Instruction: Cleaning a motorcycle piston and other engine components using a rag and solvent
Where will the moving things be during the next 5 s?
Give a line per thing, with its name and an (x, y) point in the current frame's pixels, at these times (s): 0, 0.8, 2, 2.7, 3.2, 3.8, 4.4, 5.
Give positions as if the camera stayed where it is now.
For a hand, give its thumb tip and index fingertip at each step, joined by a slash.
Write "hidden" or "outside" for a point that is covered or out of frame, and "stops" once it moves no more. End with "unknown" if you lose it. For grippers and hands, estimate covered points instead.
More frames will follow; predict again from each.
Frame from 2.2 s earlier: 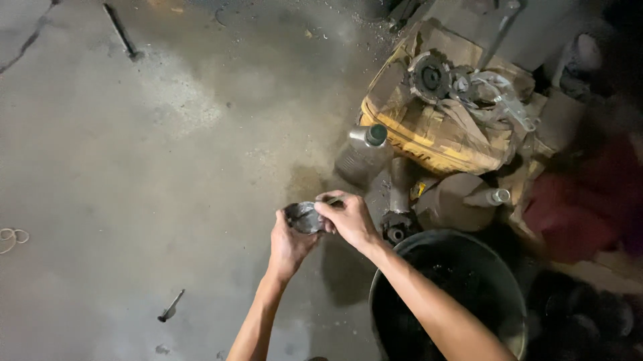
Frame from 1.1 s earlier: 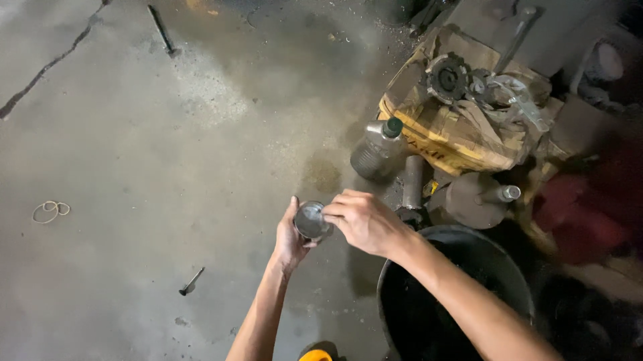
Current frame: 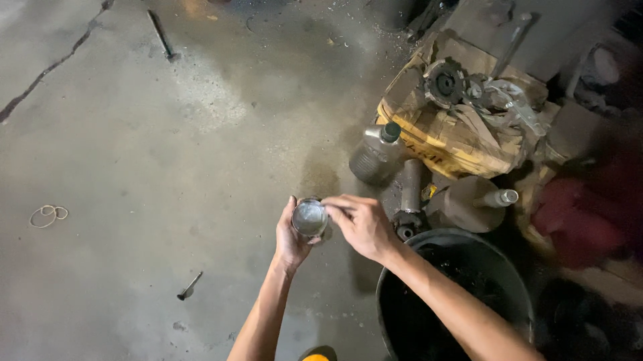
small cup-shaped metal piston: (309, 219) (315, 226) (318, 231) (312, 229) (309, 229) (275, 253) (299, 144) (317, 221)
flat metal scraper blade: (329, 205) (342, 211) (336, 209) (341, 204) (344, 215) (355, 218) (390, 216) (369, 212)
left hand: (290, 194)/(311, 202) (290, 200)/(323, 220) (298, 201)/(322, 228) (291, 201)/(318, 225) (289, 205)/(321, 218) (256, 248)/(274, 246) (284, 138)/(287, 139) (326, 238)/(297, 200)
right hand: (330, 205)/(321, 202) (330, 215)/(327, 221) (329, 207)/(325, 211) (339, 204)/(334, 206) (342, 217)/(335, 218) (357, 220)/(350, 216) (395, 220)/(386, 216) (386, 216)/(379, 209)

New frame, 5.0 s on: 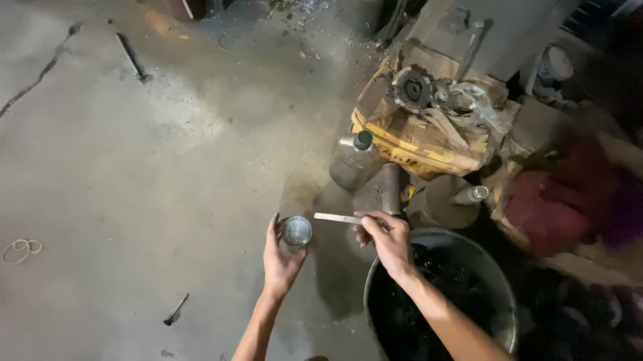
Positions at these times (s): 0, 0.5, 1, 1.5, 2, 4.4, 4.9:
small cup-shaped metal piston: (295, 233) (328, 211) (328, 211) (328, 211) (328, 211) (306, 203) (303, 199)
flat metal scraper blade: (348, 220) (312, 223) (392, 187) (488, 144) (524, 174) (304, 283) (304, 283)
maroon rag: (558, 206) (558, 206) (558, 206) (558, 206) (551, 184) (629, 181) (531, 184)
left hand: (309, 248)/(277, 213) (313, 236)/(324, 232) unknown
right hand: (364, 222)/(356, 216) (335, 241)/(336, 234) (541, 204)/(544, 215) (534, 223)/(528, 222) (526, 175)/(509, 178) outside unknown

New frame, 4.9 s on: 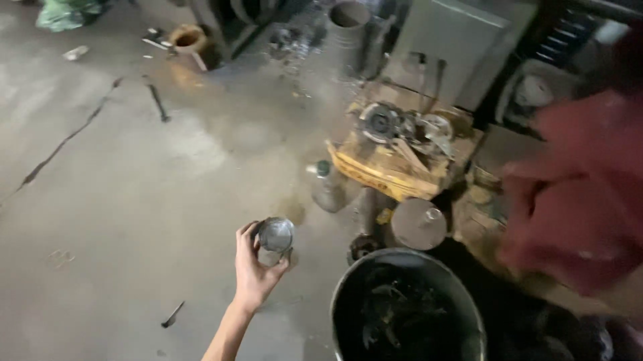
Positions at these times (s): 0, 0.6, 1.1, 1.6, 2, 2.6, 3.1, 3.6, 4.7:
small cup-shaped metal piston: (274, 237) (196, 234) (185, 230) (181, 249) (161, 275) (153, 300) (159, 297) (185, 289) (194, 259)
maroon rag: (477, 224) (215, 241) (211, 257) (208, 286) (221, 272) (245, 258) (171, 255) (188, 270) (223, 270)
left hand: (287, 257)/(261, 221) (178, 215)/(212, 223) (190, 203)/(205, 218) (200, 242)/(219, 224) (143, 254)/(185, 256) (135, 281)/(176, 279) (150, 272)/(178, 286) (191, 256)/(200, 279) (214, 238)/(223, 258)

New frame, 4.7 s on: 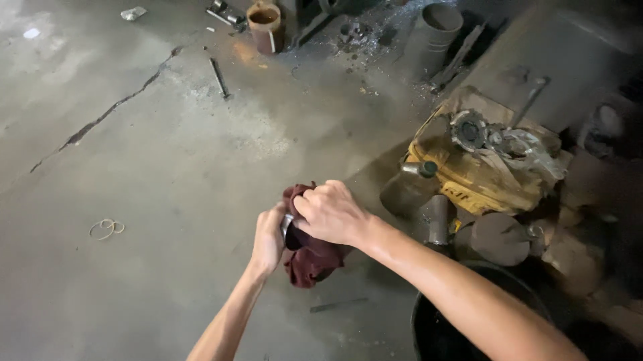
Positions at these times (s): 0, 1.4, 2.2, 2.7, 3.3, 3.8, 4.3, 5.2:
small cup-shaped metal piston: (288, 230) (306, 223) (296, 225) (297, 224) (297, 221) (280, 224) (233, 240) (288, 254)
maroon rag: (311, 246) (312, 264) (322, 247) (309, 257) (293, 270) (308, 255) (278, 275) (313, 228)
left hand: (289, 213)/(295, 234) (293, 208)/(309, 218) (284, 203)/(299, 229) (287, 214)/(303, 223) (283, 213)/(294, 201) (264, 206)/(282, 229) (212, 216)/(233, 211) (293, 274)/(284, 238)
right hand: (298, 214)/(308, 213) (305, 222)/(308, 234) (302, 214)/(309, 212) (304, 224)/(318, 223) (301, 220)/(300, 220) (285, 221)/(294, 223) (289, 249)/(287, 241) (400, 212)/(440, 199)

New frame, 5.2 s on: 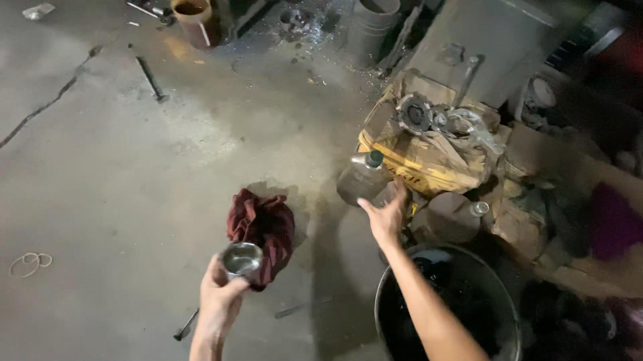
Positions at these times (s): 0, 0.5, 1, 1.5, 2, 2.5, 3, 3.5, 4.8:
small cup-shaped metal piston: (242, 262) (304, 225) (319, 216) (319, 217) (317, 218) (283, 196) (263, 207) (199, 256) (225, 241)
maroon rag: (261, 231) (261, 231) (261, 231) (261, 231) (261, 231) (261, 231) (261, 231) (250, 236) (224, 236)
plastic solvent bottle with green cap: (364, 178) (392, 185) (420, 199) (422, 206) (426, 207) (373, 167) (367, 185) (356, 185) (356, 185)
left hand: (249, 283)/(237, 245) (317, 239)/(294, 210) (333, 231)/(310, 202) (334, 233)/(311, 204) (332, 234)/(309, 206) (305, 207)/(272, 183) (283, 220)/(242, 193) (203, 270)/(189, 238) (203, 223)/(220, 221)
right hand: (356, 201)/(393, 183) (372, 189)/(355, 164) (373, 203)/(371, 194) (380, 209)/(381, 207) (388, 221)/(388, 219) (354, 187)/(370, 169) (361, 207)/(378, 198) (270, 239)/(271, 241) (240, 252)/(227, 248)

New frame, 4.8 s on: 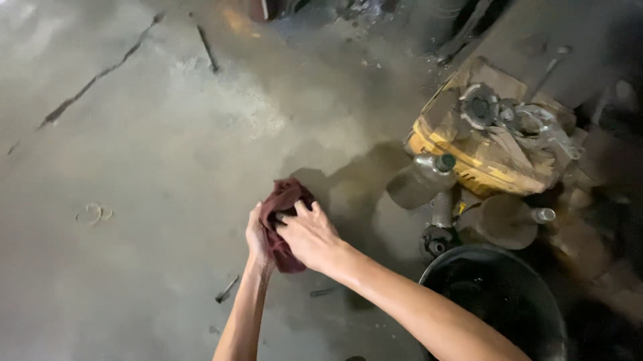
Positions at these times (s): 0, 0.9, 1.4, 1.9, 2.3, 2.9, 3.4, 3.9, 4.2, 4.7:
small cup-shaped metal piston: (271, 223) (287, 217) (291, 244) (302, 217) (293, 238) (301, 225) (295, 225) (302, 226) (297, 216) (302, 234)
maroon rag: (287, 223) (315, 237) (306, 219) (324, 249) (311, 233) (316, 253) (305, 231) (319, 240) (314, 236) (306, 241)
left hand: (253, 204)/(268, 203) (281, 191)/(296, 198) (289, 216)/(297, 228) (286, 205)/(303, 214) (290, 210)/(302, 225) (287, 220)/(304, 201) (287, 212)/(300, 231) (294, 212)/(308, 210) (290, 207)/(296, 225) (303, 214)/(304, 218)
right hand: (289, 237)/(276, 231) (293, 208)/(302, 198) (300, 219)/(300, 214) (306, 218)/(306, 220) (306, 213)/(309, 214) (303, 229)/(302, 232) (305, 217)/(310, 212) (310, 215)/(312, 213) (303, 215)/(311, 208) (312, 208)/(316, 207)

